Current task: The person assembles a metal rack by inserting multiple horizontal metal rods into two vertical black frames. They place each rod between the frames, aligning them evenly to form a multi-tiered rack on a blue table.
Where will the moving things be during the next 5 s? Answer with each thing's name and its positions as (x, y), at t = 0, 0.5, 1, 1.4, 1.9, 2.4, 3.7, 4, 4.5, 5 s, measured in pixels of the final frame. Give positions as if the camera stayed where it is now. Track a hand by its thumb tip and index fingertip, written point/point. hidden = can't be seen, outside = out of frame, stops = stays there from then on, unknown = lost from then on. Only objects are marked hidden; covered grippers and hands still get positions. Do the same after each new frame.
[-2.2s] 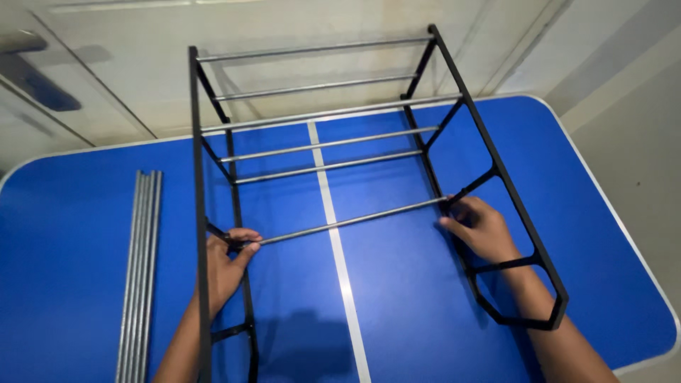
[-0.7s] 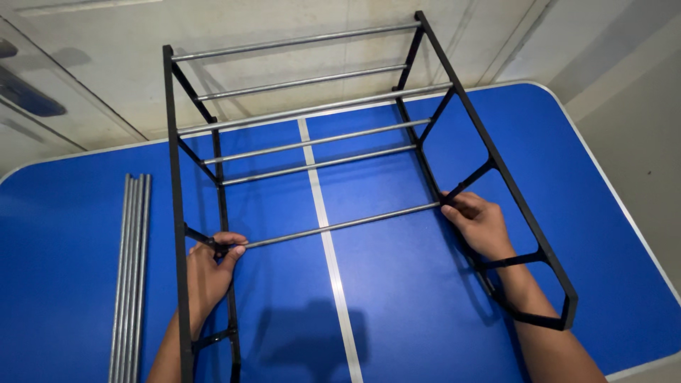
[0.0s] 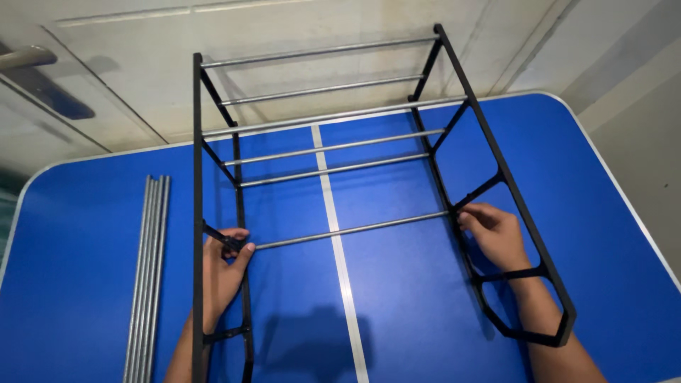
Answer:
silver metal rod: (158, 282) (158, 282) (158, 282) (158, 282) (173, 289) (138, 264) (354, 212) (350, 211) (358, 209) (354, 216)
left hand: (254, 244)/(244, 230) (228, 249)/(226, 230) (184, 269)/(179, 253) (182, 305)/(169, 293) (181, 303)/(172, 308) (134, 298)/(121, 293) (223, 248)/(216, 224) (245, 244)/(243, 227) (251, 241)/(247, 226) (262, 238)/(264, 232)
right hand: (465, 214)/(461, 208) (563, 193)/(509, 181) (551, 225)/(539, 190) (336, 284)/(322, 259) (276, 306)/(260, 289) (259, 302)/(239, 289) (356, 215)/(343, 208) (351, 216)/(341, 209) (347, 216)/(338, 209) (360, 234)/(347, 217)

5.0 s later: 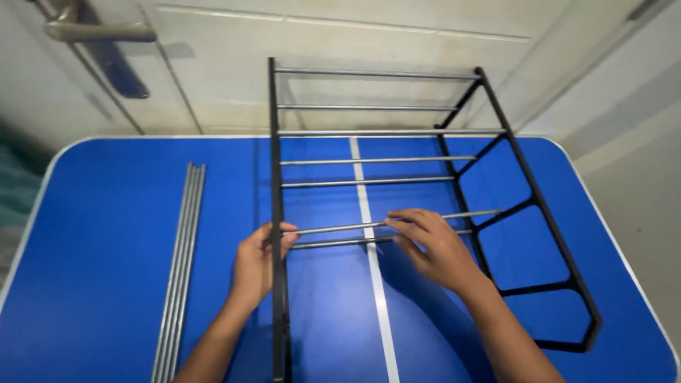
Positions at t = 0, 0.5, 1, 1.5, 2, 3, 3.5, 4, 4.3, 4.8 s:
silver metal rod: (186, 271) (186, 271) (186, 271) (186, 271) (186, 271) (186, 271) (186, 271) (191, 270) (202, 273) (225, 243)
left hand: (294, 237)/(295, 232) (289, 235)/(289, 230) (283, 233)/(282, 227) (281, 233)/(280, 228) (282, 232)/(281, 227) (239, 251)/(225, 228) (199, 282)/(185, 278) (208, 282)/(194, 276) (208, 280)/(198, 282) (227, 268)/(215, 257)
right hand: (397, 240)/(387, 222) (619, 231)/(614, 227) (496, 221)/(494, 211) (499, 218)/(492, 209) (496, 218)/(490, 209) (585, 227)/(585, 212) (424, 278)/(418, 267) (365, 280)/(357, 272) (364, 277)/(357, 268) (335, 270)/(325, 263)

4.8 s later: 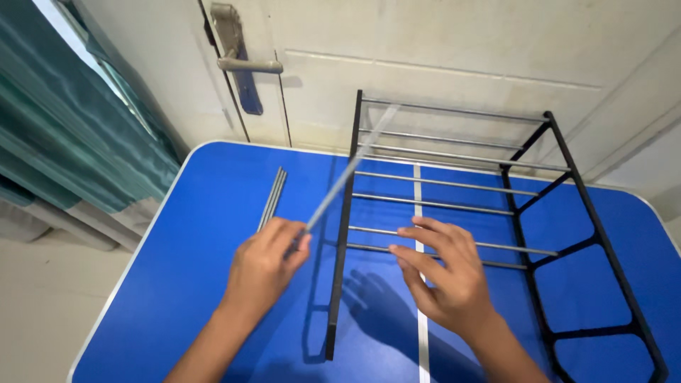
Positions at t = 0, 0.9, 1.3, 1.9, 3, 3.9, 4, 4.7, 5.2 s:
silver metal rod: (316, 217) (446, 218) (460, 212) (470, 218) (461, 228) (471, 233) (471, 232) (475, 229) (471, 223)
left hand: (309, 242)/(302, 231) (340, 230)/(343, 215) (343, 225)/(333, 197) (356, 236)/(350, 205) (357, 222)/(359, 204) (352, 213)/(337, 174) (351, 212)/(336, 173) (354, 212)/(337, 172) (352, 204)/(340, 172)
right hand: (399, 259)/(394, 247) (447, 221)/(443, 214) (457, 216)/(455, 210) (460, 224)/(458, 218) (544, 288)/(549, 267) (624, 263)/(616, 252) (625, 262)/(616, 251) (623, 260)/(614, 249) (634, 251)/(611, 249)

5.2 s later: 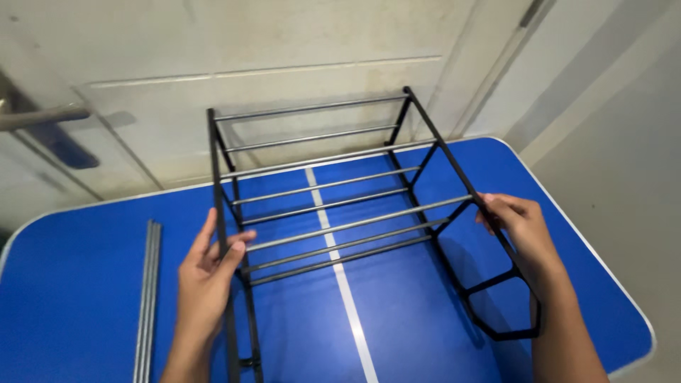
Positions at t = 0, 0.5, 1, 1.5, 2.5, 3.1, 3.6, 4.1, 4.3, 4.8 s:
black-framed metal rack: (346, 216) (349, 218) (347, 222) (347, 231) stops
silver metal rod: (152, 314) (152, 314) (152, 314) (152, 314) (145, 363) outside (149, 381) (311, 309) (337, 314) (350, 333)
left hand: (233, 245)/(213, 212) (220, 295)/(228, 257) (245, 294)/(252, 300) (167, 344)/(151, 333) (169, 356)/(160, 361) outside (171, 382)/(179, 363) (216, 351)/(219, 334) (242, 348)/(250, 336) outside/(257, 365)
right hand: (491, 199)/(476, 201) (482, 224)/(453, 208) (461, 228)/(432, 226) (537, 278)/(518, 244) (331, 340)/(317, 333) (346, 337)/(332, 331) (300, 336)/(284, 317) (362, 301)/(356, 292) (339, 325)/(329, 313) (358, 349)/(348, 342)

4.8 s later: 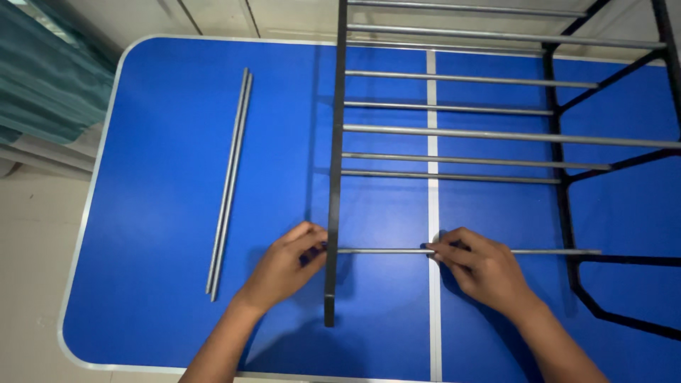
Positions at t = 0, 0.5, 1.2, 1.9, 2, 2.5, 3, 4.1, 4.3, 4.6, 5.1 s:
silver metal rod: (468, 251) (466, 251) (453, 248) (440, 244) (441, 245) (446, 247) (445, 250) (442, 249) (440, 248) (440, 247) (450, 252)
left hand: (328, 256)/(333, 237) (329, 255)/(331, 240) (325, 254)/(331, 242) (341, 251)/(342, 234) (342, 251)/(345, 234) (343, 250)/(347, 240) (343, 250)/(345, 240) (343, 245)/(343, 236) (344, 245)/(344, 234) (342, 247)/(342, 232) (252, 211)/(240, 192)
right hand: (437, 259)/(428, 249) (434, 257)/(425, 246) (424, 254)/(420, 244) outside (639, 273)/(643, 261) (573, 261)/(574, 250) (577, 261)/(576, 250) (573, 262)/(574, 251) (572, 264)/(574, 255) (588, 267)/(587, 259) outside

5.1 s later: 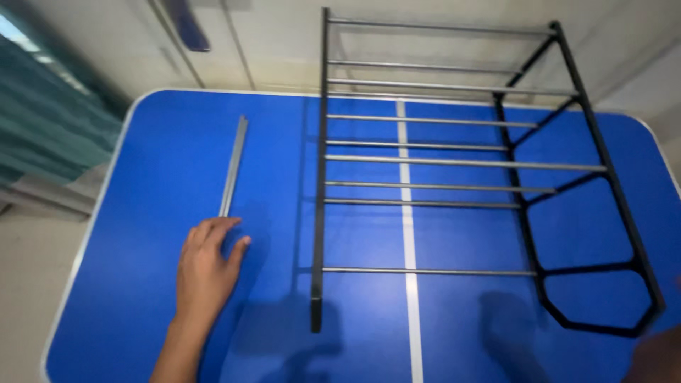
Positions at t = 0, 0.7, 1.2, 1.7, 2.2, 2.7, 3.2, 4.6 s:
silver metal rod: (228, 207) (240, 224) (258, 190) (423, 240) (442, 254) (435, 259) (442, 270) (432, 279)
left hand: (246, 241)/(236, 223) (238, 247)/(230, 242) (231, 240)/(225, 228) (307, 299)/(323, 267) (306, 276)/(303, 248) (318, 276)/(322, 265) (329, 276)/(328, 265) (314, 272)/(316, 265)
right hand: (640, 276)/(644, 266) (387, 239)/(381, 233) (388, 246)/(381, 239) (426, 243)/(412, 234) (433, 258)/(429, 249) (423, 263)/(420, 255) (423, 272)/(421, 258) (584, 283)/(580, 274)

